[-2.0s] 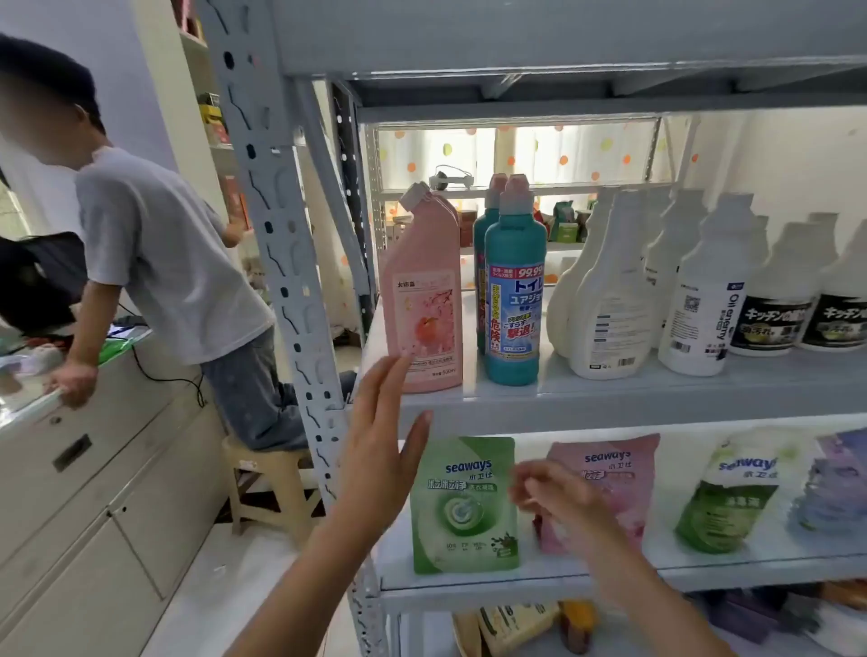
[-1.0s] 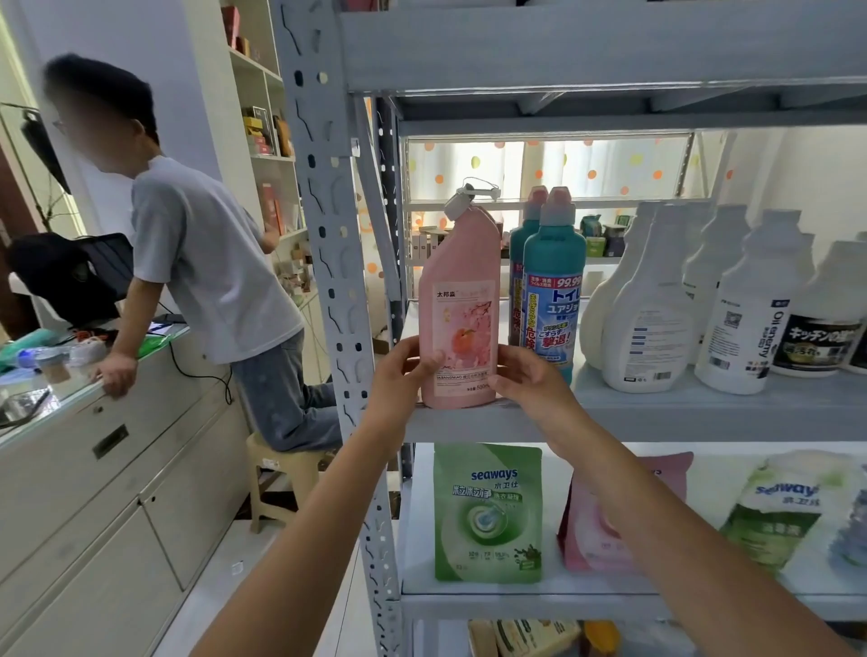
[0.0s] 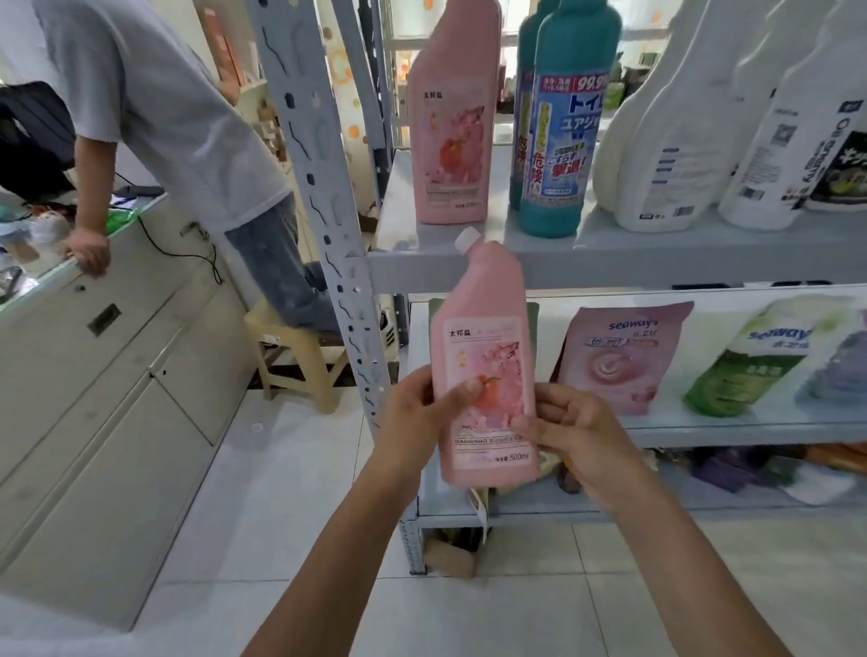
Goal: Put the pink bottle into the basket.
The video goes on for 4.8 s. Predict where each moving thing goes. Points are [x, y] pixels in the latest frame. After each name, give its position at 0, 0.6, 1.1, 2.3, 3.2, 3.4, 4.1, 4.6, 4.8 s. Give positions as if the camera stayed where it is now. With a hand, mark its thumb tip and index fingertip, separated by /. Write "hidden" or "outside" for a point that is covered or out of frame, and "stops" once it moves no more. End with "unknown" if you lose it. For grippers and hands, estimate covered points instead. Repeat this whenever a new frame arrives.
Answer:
pink bottle with peach label: [485, 366] [502, 360] [471, 387] [483, 394] [428, 389] [425, 390] [476, 460] [489, 446] [487, 445]
small white bottle cap: [469, 241] [489, 241] [436, 238] [419, 291] [358, 278] [358, 278] [484, 333] [480, 362] [478, 369]
left hand: [479, 385]/[475, 375] [511, 396]/[455, 352] [488, 396]/[484, 368] [549, 428]/[475, 355] [394, 272]/[397, 248] [396, 270]/[387, 244] [502, 325]/[490, 324] [504, 357]/[493, 329] [490, 381]/[499, 337]
right hand: [509, 429]/[503, 392] [465, 479]/[494, 440] [538, 542]/[479, 443] [476, 467]/[520, 445] [461, 494]/[458, 423] [461, 504]/[456, 423] [484, 473]/[483, 393] [483, 465]/[503, 403] [477, 473]/[500, 407]

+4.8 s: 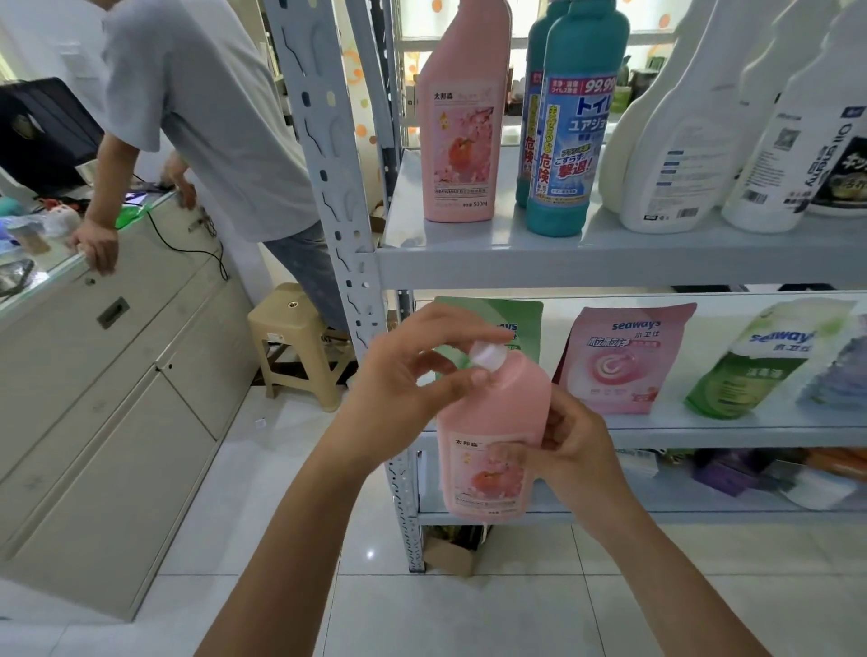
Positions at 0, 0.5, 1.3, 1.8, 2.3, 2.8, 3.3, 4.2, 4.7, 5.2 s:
pink bottle with peach label: [492, 433] [488, 437] [484, 438] [498, 429] [513, 435] [578, 468] [842, 482] outside outside outside
small white bottle cap: [488, 355] [469, 355] [466, 356] [464, 357] [475, 355] [581, 406] outside outside outside outside
left hand: [496, 372]/[506, 330] [480, 366]/[465, 350] [474, 337]/[452, 336] [482, 363]/[475, 351] [487, 378]/[490, 338] [583, 426]/[597, 387] outside outside outside outside
right hand: [481, 464]/[504, 400] [479, 461]/[500, 409] [473, 461]/[500, 427] [488, 456]/[517, 422] [509, 459]/[527, 413] [562, 490]/[594, 454] [791, 495]/[836, 459] outside outside outside

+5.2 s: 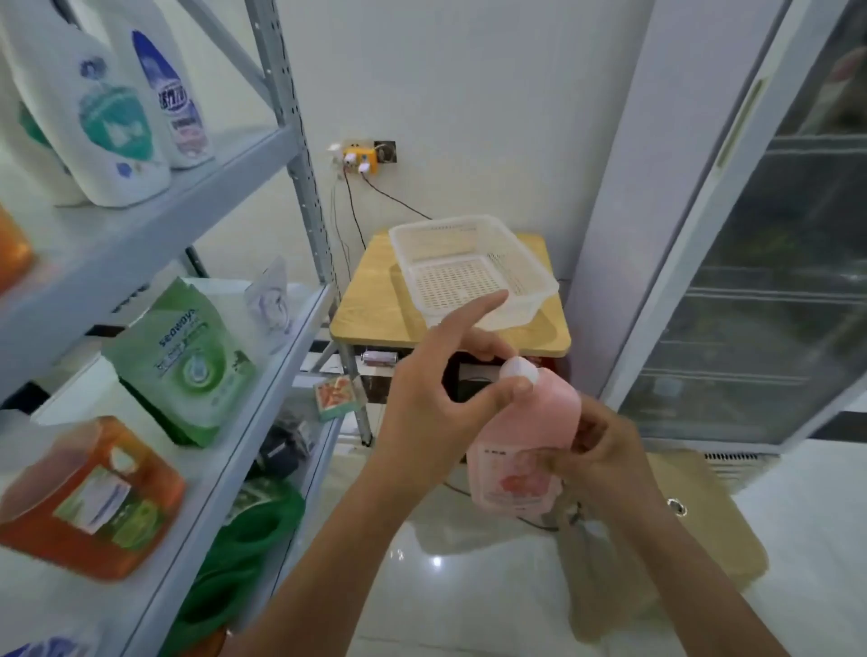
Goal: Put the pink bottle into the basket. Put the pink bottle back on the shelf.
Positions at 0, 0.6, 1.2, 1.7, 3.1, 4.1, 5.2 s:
pink bottle with peach label: [523, 440] [487, 227] [458, 270] [464, 269] hidden hidden hidden
small white bottle cap: [519, 373] [491, 183] [459, 244] [462, 244] hidden hidden hidden
left hand: [533, 381]/[508, 295] [477, 250]/[477, 232] [452, 290]/[451, 279] [441, 317]/[428, 304] unknown
right hand: [525, 462]/[531, 410] [487, 244]/[498, 207] [473, 274]/[473, 256] [480, 287]/[484, 274] unknown

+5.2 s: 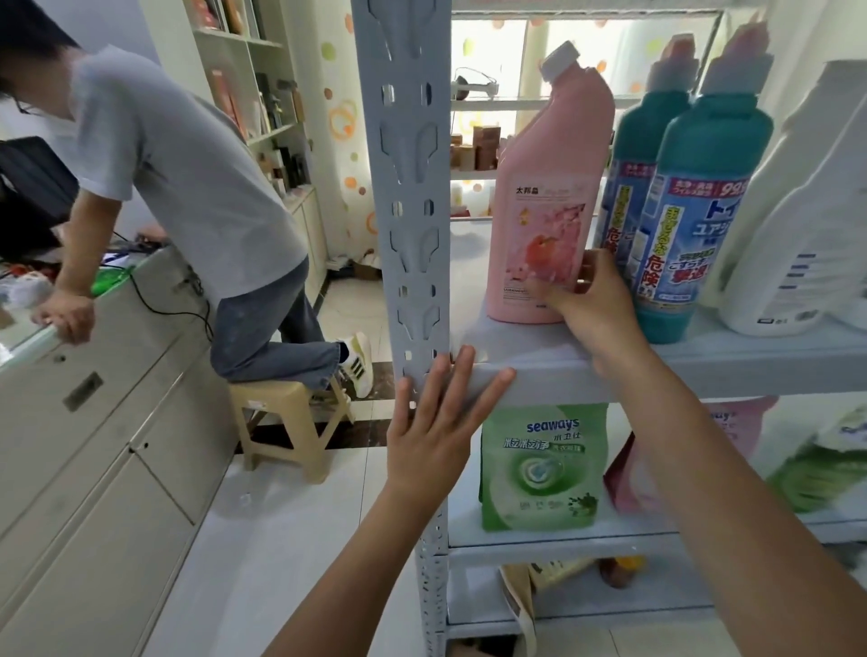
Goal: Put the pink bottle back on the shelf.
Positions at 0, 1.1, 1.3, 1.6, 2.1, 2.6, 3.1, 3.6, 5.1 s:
pink bottle with peach label: [547, 201] [625, 453] [656, 541] [733, 586] outside outside outside outside outside
small white bottle cap: [559, 62] [640, 328] [687, 423] [796, 471] outside outside [835, 559] hidden outside
left hand: [453, 394]/[502, 367] [594, 403]/[576, 357] [620, 409]/[641, 429] [693, 420]/[684, 412] [743, 450]/[743, 437] [700, 445]/[711, 472] [655, 468]/[630, 487] [689, 525]/[758, 567] [745, 451]/[758, 454]
right hand: [526, 277]/[559, 254] [621, 573]/[617, 506] outside/[617, 579] outside/[674, 610] outside/[717, 634] outside/[738, 635] outside [822, 631]/[804, 616] [776, 578]/[716, 638]

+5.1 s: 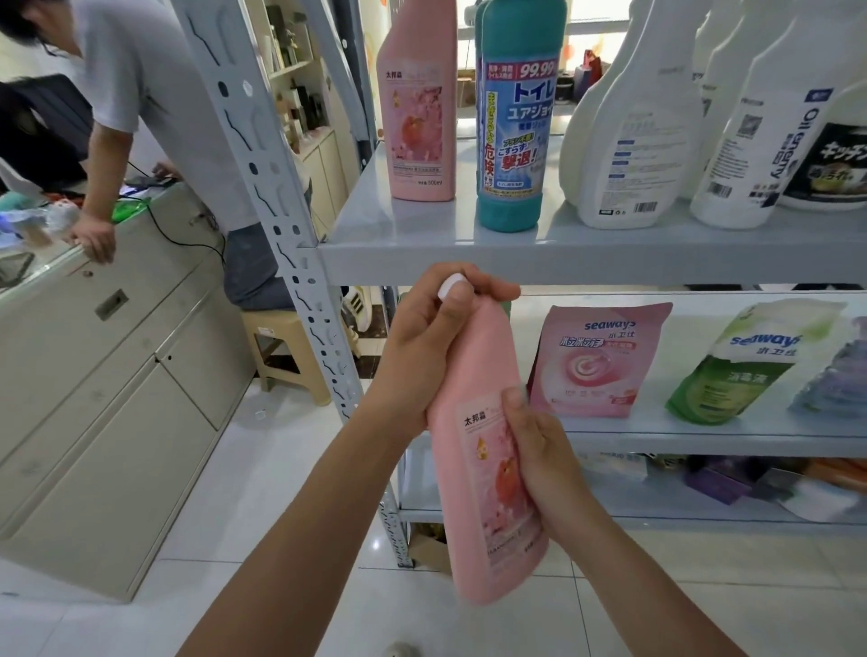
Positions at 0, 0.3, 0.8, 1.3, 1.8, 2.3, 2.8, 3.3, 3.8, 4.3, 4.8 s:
pink bottle with peach label: [485, 447] [477, 431] [484, 414] [498, 399] [499, 382] [497, 365] [482, 340] [463, 330] [451, 333] [459, 335] [461, 336]
small white bottle cap: [454, 287] [425, 299] [438, 290] [451, 281] [452, 267] [451, 251] hidden hidden hidden [404, 230] [420, 227]
left hand: [470, 281]/[489, 288] [467, 276]/[468, 298] [450, 274]/[445, 288] [456, 289]/[457, 263] [454, 283]/[458, 257] [441, 276]/[456, 232] [440, 219]/[440, 212] [422, 204]/[409, 230] [398, 215]/[401, 240] [412, 249]/[417, 221] [408, 205]/[406, 211]
right hand: [499, 386]/[478, 444] [489, 400]/[490, 436] [501, 389]/[500, 420] [510, 373]/[513, 407] [515, 360]/[520, 397] [513, 340]/[513, 375] [493, 316]/[503, 352] [471, 306]/[486, 342] [457, 312]/[476, 346] [469, 315]/[484, 347] [474, 318]/[487, 347]

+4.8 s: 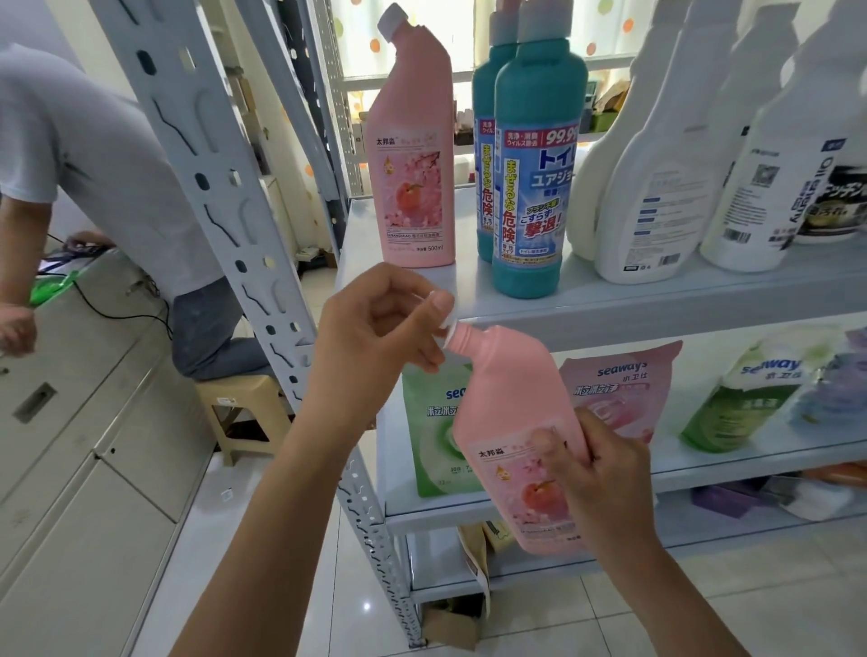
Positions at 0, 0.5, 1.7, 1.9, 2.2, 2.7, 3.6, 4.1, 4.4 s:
pink bottle with peach label: [522, 439] [544, 445] [531, 442] [531, 442] [534, 444] [539, 451] [493, 439] [346, 324] [287, 329]
small white bottle cap: [469, 326] [497, 323] [469, 336] [473, 334] [481, 335] [484, 331] [436, 297] [251, 130] [165, 142]
left hand: [444, 297]/[438, 301] [496, 336]/[510, 296] [506, 355]/[417, 225] [493, 361]/[407, 226] [494, 360]/[411, 226] [495, 339]/[425, 225] [441, 331]/[378, 217] [409, 439]/[365, 378] [356, 431]/[314, 377]
right hand: [546, 425]/[546, 442] [592, 429]/[565, 458] [554, 422]/[550, 433] [566, 422]/[550, 436] [568, 426]/[552, 441] [578, 433]/[556, 451] [545, 421]/[512, 450] [397, 261]/[373, 280] [384, 231]/[435, 162]

